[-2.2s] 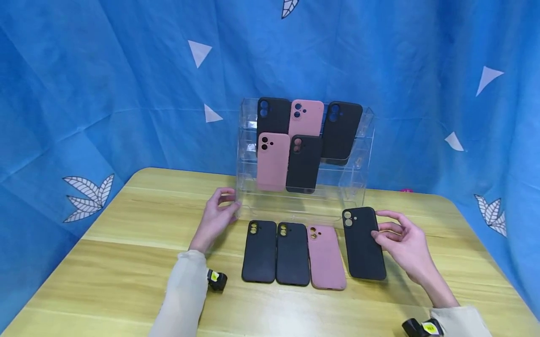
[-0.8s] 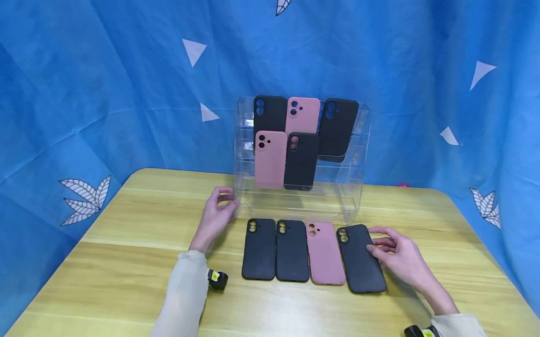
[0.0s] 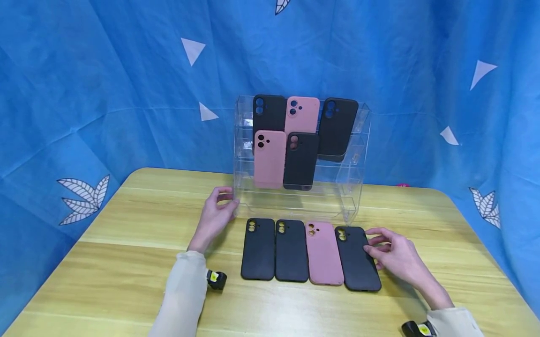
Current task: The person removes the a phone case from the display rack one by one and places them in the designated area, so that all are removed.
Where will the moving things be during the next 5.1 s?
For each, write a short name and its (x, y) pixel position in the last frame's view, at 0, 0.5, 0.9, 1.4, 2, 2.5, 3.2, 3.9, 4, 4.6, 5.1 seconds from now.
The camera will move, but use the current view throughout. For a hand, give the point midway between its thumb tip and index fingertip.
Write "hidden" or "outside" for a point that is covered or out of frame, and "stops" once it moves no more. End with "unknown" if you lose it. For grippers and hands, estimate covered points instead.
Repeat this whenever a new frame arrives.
right hand: (364, 240) (363, 239) (366, 231) (363, 208) (348, 181) (335, 165) (321, 157) (316, 159) (315, 158) (318, 157) (324, 152)

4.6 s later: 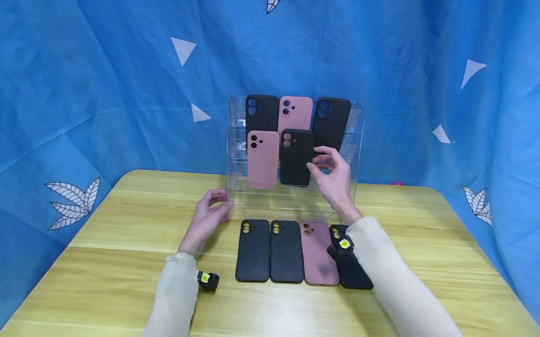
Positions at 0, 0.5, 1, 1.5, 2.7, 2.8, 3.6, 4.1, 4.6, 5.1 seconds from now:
black phone case: (296, 157) (301, 153) (305, 160) (315, 169) (345, 207) (348, 209) (368, 222) (382, 236) (387, 249) (386, 255)
right hand: (312, 157) (317, 152) (322, 159) (332, 170) (361, 202) (363, 204) (381, 217) (395, 226) (395, 236) (392, 242)

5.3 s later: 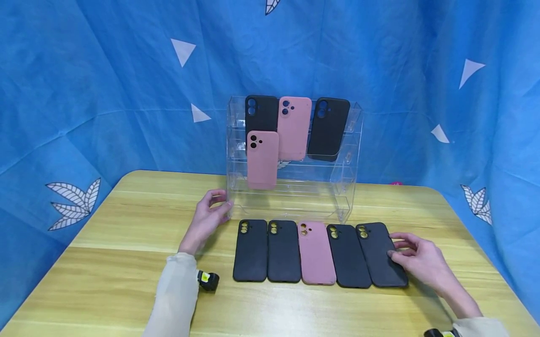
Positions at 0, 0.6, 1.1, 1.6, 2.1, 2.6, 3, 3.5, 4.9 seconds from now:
black phone case: (381, 255) (379, 256) (381, 242) stops
right hand: (387, 242) (385, 244) (382, 228) (367, 210) (345, 192) (325, 180) (313, 174) (301, 167) (278, 159)

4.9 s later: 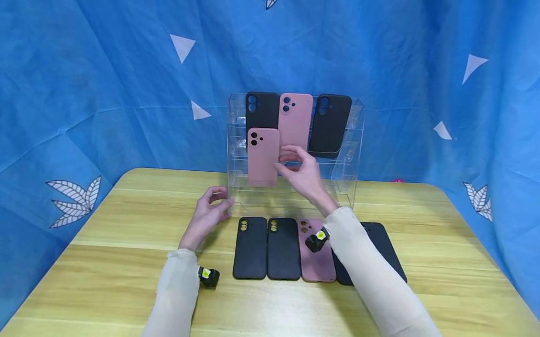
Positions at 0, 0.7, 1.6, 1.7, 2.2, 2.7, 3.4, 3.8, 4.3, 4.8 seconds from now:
pink phone case: (263, 157) (265, 156) (272, 153) (273, 152) (280, 150) (286, 156) (303, 171) (316, 178) (336, 183) (353, 196)
right hand: (279, 156) (282, 156) (289, 153) (290, 152) (297, 150) (303, 156) (320, 168) (332, 171) (352, 177) (369, 188)

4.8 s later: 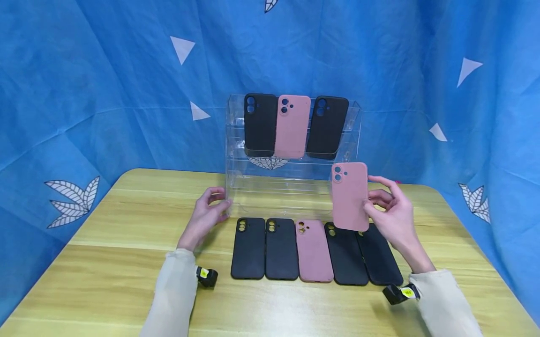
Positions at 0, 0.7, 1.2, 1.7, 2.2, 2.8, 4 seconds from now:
pink phone case: (350, 197) (372, 212) (389, 220) (402, 227) (411, 238) (413, 248) (409, 254)
right hand: (366, 188) (388, 203) (402, 210) (414, 216) (421, 223) (416, 231) (412, 239)

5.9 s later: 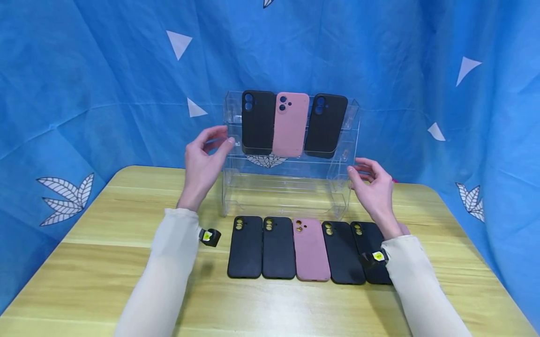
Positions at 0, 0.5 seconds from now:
left hand: (233, 134) (241, 117)

